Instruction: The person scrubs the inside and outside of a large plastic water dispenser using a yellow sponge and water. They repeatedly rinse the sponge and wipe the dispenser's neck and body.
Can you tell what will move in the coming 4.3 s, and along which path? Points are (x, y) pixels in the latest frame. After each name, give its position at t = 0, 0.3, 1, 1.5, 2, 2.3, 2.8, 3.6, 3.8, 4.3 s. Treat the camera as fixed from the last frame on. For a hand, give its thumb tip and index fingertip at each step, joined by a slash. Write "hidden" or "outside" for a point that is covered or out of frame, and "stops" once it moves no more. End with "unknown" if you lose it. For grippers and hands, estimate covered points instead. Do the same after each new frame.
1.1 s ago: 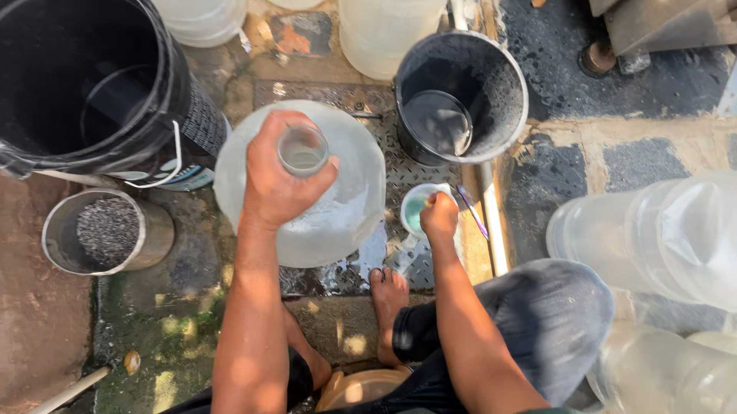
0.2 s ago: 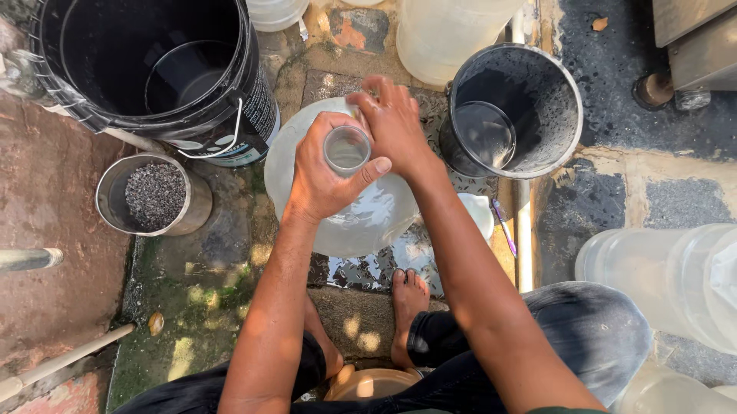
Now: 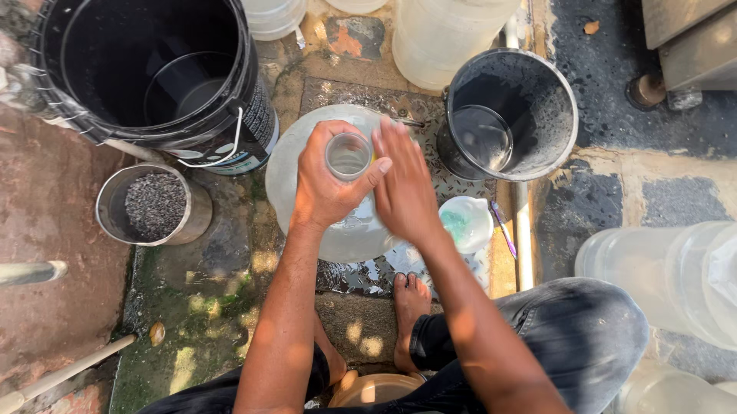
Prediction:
large clear plastic water jug: (343, 184) (347, 187) (362, 204) (295, 221) (297, 233) (299, 236) (346, 197) (359, 175) (359, 177) (359, 182)
small yellow sponge: (402, 173) (380, 161) (401, 140) (309, 198) (283, 214) (392, 195) (415, 204) (443, 213) (445, 177) (391, 113)
left hand: (387, 162)/(353, 135) (384, 162)/(355, 137) (367, 246)/(372, 206) (173, 219)/(153, 206) (180, 238)/(160, 215) (179, 239)/(159, 214) (313, 176)/(288, 151) (389, 159)/(368, 128) (391, 164)/(370, 132) (391, 165)/(369, 133)
right hand: (369, 169)/(370, 129) (379, 175)/(384, 137) (407, 144)/(401, 113) (322, 214)/(324, 175) (307, 231)/(295, 196) (393, 185)/(388, 177) (405, 143)/(385, 128) (449, 214)/(450, 217) (454, 181)/(449, 172) (390, 130)/(393, 99)

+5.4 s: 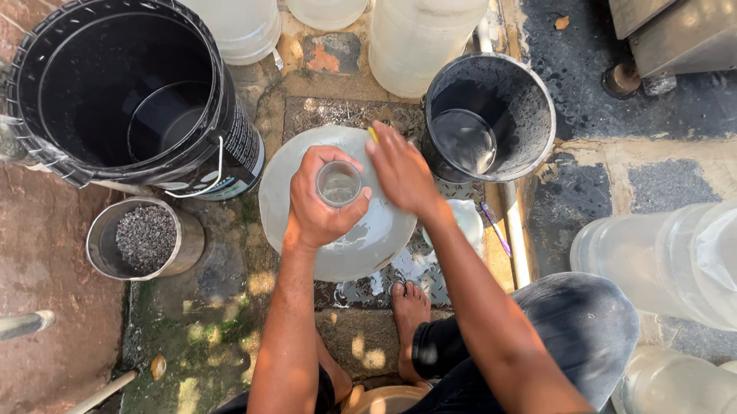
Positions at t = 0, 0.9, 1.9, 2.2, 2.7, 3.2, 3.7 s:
large clear plastic water jug: (339, 204) (339, 197) (335, 204) (328, 205) (326, 208) (333, 204) (328, 218)
small yellow sponge: (373, 135) (363, 220) (336, 189) hidden hidden hidden (441, 195)
left hand: (368, 190)/(347, 160) (373, 186)/(340, 152) (297, 138)/(314, 132) (291, 138)/(311, 133) (297, 140)/(317, 137) (307, 139)/(323, 137) (384, 195)/(353, 170)
right hand: (372, 147)/(373, 119) (347, 270)/(369, 212) (349, 192)/(339, 183) (380, 205)/(369, 190) (382, 205)/(350, 194) (390, 200)/(369, 198) (444, 191)/(435, 198)

